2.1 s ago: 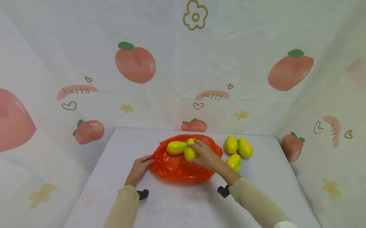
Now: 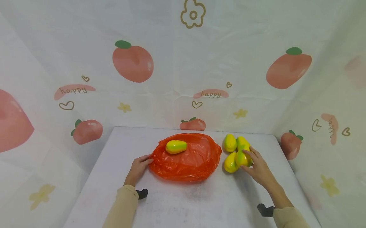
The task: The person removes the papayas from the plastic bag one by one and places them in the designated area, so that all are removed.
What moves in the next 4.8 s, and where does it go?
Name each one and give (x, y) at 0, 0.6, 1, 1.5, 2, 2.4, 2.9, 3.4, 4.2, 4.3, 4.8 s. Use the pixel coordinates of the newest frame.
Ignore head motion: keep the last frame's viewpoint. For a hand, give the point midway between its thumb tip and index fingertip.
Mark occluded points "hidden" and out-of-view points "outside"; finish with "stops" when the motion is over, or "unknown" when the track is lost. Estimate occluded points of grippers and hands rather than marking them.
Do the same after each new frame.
yellow-green papaya: (243, 157) (246, 164) stops
right hand: (242, 160) (243, 167) (242, 170) (241, 167) (235, 159) (230, 155) (219, 149) (207, 146) (188, 144) (186, 145) (178, 148)

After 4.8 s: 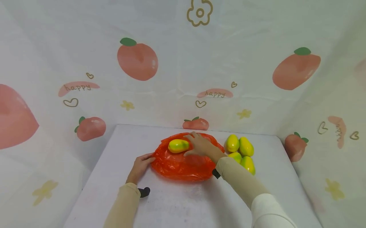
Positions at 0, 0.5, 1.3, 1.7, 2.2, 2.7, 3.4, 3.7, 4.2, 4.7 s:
yellow-green papaya: (178, 146) (178, 146) (177, 146) (178, 148) (179, 143) (183, 140) (197, 137) (206, 138) (221, 139) (236, 140)
right hand: (181, 147) (175, 147) (175, 148) (175, 149) (176, 144) (179, 140) (194, 137) (203, 137) (219, 138) (236, 140)

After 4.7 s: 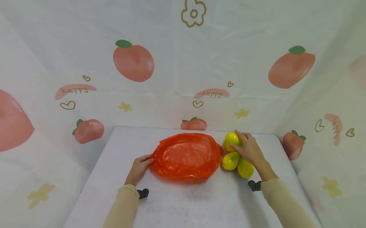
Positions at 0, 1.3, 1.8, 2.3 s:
yellow-green papaya: (233, 139) (261, 154) (259, 159) (259, 159)
right hand: (233, 139) (261, 155) (261, 159) (259, 159)

